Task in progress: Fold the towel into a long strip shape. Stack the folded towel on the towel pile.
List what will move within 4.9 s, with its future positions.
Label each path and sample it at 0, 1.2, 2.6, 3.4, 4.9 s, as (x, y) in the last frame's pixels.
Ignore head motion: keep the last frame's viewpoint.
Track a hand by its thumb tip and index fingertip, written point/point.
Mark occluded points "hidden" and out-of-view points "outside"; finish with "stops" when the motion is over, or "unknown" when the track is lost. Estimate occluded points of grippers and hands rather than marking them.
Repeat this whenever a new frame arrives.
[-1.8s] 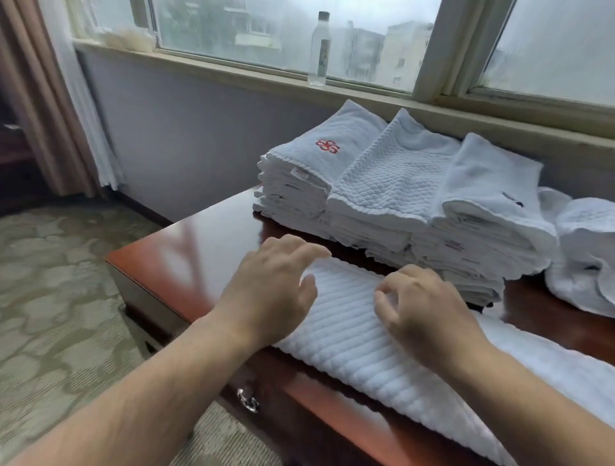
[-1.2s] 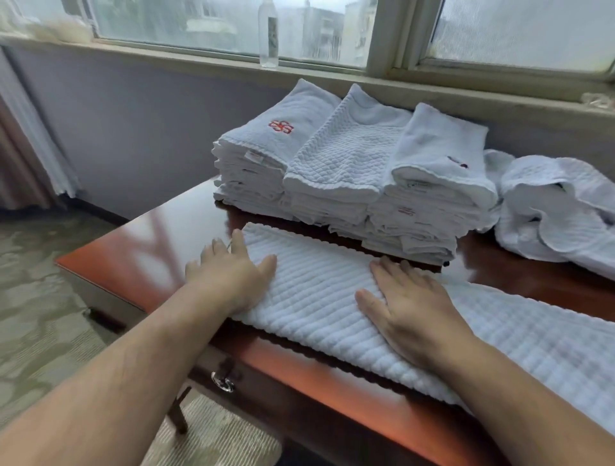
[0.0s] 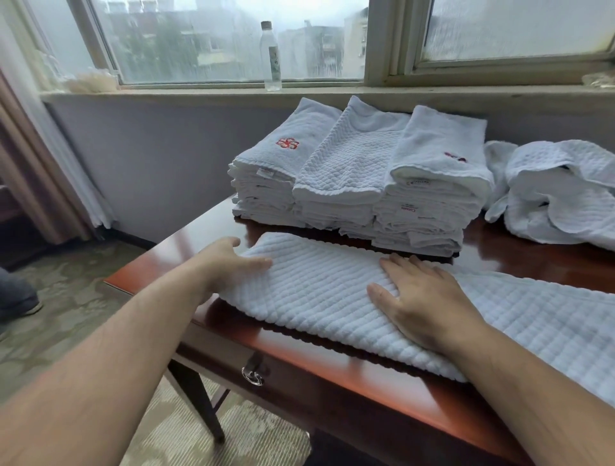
white quilted towel: (442, 312) outside outside outside (292, 110)
left hand: (270, 258)/(237, 237) outside outside (603, 305)/(570, 261) (268, 97)/(273, 116)
right hand: (372, 281)/(380, 252) outside outside outside (330, 50)/(323, 66)

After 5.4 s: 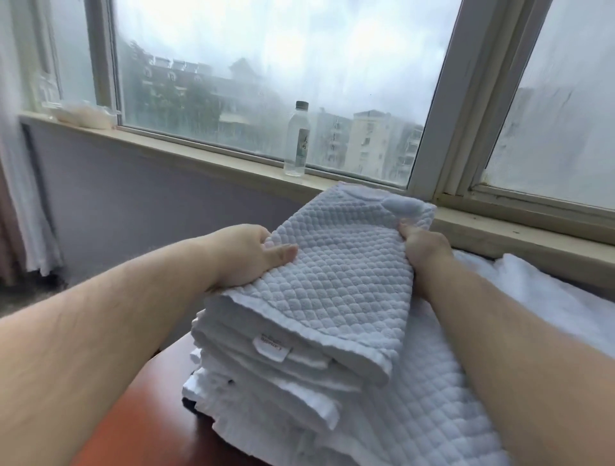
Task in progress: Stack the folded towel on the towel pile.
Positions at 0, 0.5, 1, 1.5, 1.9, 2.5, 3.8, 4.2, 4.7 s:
white quilted towel: (334, 274) (342, 277) (344, 262) stops
left hand: (302, 243)/(280, 256) (343, 277)/(321, 240) (345, 304)/(318, 258) outside outside outside outside outside outside
right hand: (391, 220)/(391, 237) (379, 232)/(386, 221) (446, 284)/(449, 286) outside unknown

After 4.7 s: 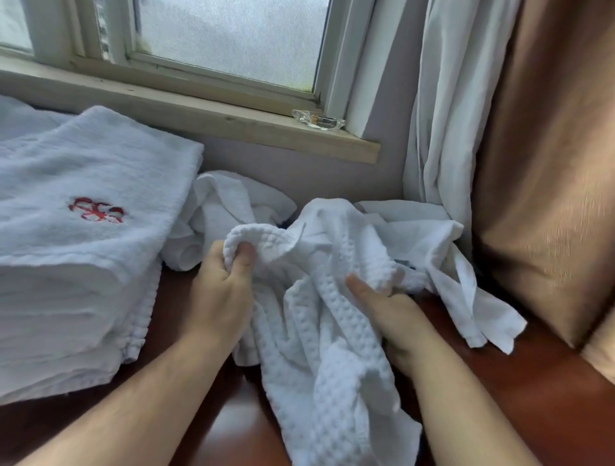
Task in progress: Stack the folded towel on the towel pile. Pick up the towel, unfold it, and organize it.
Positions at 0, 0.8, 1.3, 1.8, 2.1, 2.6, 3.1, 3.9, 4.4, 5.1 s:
white waffle towel with embossed logo: (322, 322) (297, 319) (300, 420) (254, 392) (209, 413) (191, 453) (240, 450) outside (271, 453) (275, 463)
left hand: (246, 238)/(252, 252) (123, 297)/(157, 280) outside outside outside outside outside/(327, 374) outside/(289, 335) outside/(344, 442) outside/(333, 421)
right hand: (349, 273)/(342, 289) (397, 310)/(407, 316) outside outside outside outside (453, 425)/(450, 432) outside/(354, 460) (451, 351)/(497, 336) outside/(592, 459)

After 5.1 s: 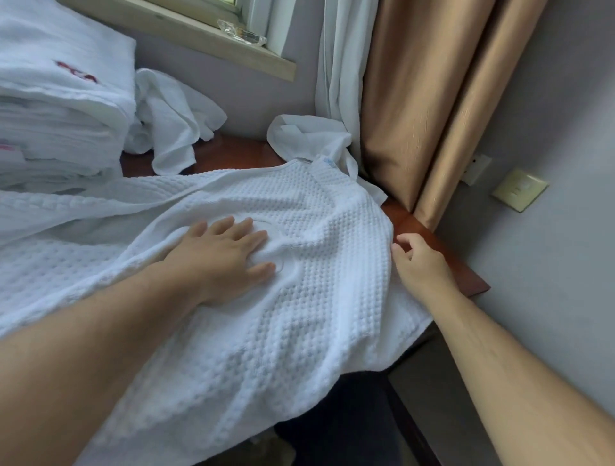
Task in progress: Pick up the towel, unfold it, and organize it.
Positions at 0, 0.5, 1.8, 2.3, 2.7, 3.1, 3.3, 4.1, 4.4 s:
white waffle towel with embossed logo: (226, 303) (222, 297) (230, 298) (250, 299) (241, 299) (247, 299) (253, 300) (257, 292) (262, 292)
left hand: (276, 262)/(267, 228) (275, 264)/(268, 229) (280, 257)/(275, 227) (276, 246)/(267, 217) (247, 222)/(231, 197) (252, 211)/(236, 208) (255, 203)/(260, 195) (241, 176)/(247, 179) (278, 195)/(278, 196)
right hand: (393, 242)/(395, 238) (385, 226)/(370, 245) (334, 239)/(351, 227) (327, 207)/(345, 200) (305, 219)/(326, 207) (322, 206)/(343, 204) (331, 205)/(353, 215) (341, 161)/(349, 181) (325, 187)/(326, 197)

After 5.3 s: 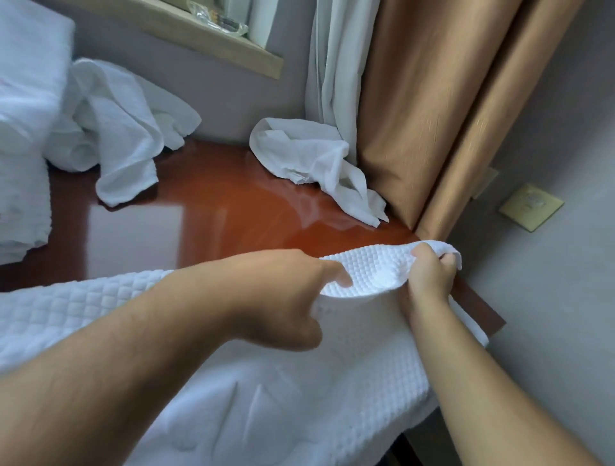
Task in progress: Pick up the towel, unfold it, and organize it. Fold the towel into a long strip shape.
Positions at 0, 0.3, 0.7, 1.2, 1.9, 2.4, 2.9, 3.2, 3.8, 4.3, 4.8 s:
white waffle towel with embossed logo: (250, 370) (248, 384) (257, 403) (252, 394) (252, 394) (286, 324) (265, 335) (227, 341) (208, 357) (193, 374) (187, 381)
left hand: (311, 315)/(350, 289) (339, 331)/(357, 343) (343, 384)/(400, 396) (326, 378)/(382, 401) (344, 342)/(335, 281) (341, 272)/(333, 237) (175, 277)/(175, 218) (31, 293)/(35, 249) outside outside outside
right hand: (413, 253)/(426, 248) (419, 275)/(424, 263) (456, 285)/(498, 264) (490, 285)/(527, 259) (367, 268)/(396, 259) (360, 232)/(387, 228) (301, 210)/(310, 240) (167, 290)/(180, 217) (166, 280)/(153, 244) (85, 280)/(158, 297) (90, 366)/(89, 353)

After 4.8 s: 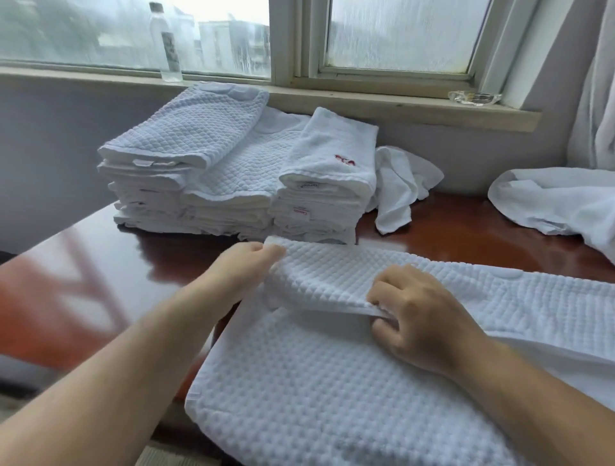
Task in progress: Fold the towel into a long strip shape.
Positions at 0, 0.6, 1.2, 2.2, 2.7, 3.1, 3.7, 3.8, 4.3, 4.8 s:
white waffle towel with embossed logo: (432, 356) (426, 361) (428, 362) (421, 363) (427, 365) (427, 361) (473, 389) (468, 389) (487, 401) (487, 401)
left hand: (285, 247)/(282, 266) (296, 226)/(297, 241) (271, 246)/(264, 274) (297, 275)/(298, 300) (264, 286)/(275, 281) (264, 290)/(245, 268) (416, 348)/(412, 337) (409, 340)/(404, 339) (409, 335)/(402, 325) (364, 312)/(364, 279)
right hand: (380, 317)/(377, 311) (366, 299)/(350, 294) (358, 324)/(332, 287) (349, 329)/(336, 321) (363, 318)/(365, 319) (339, 344)/(335, 328) (554, 371)/(545, 347) (570, 364)/(553, 352) outside/(614, 376) (440, 316)/(453, 287)

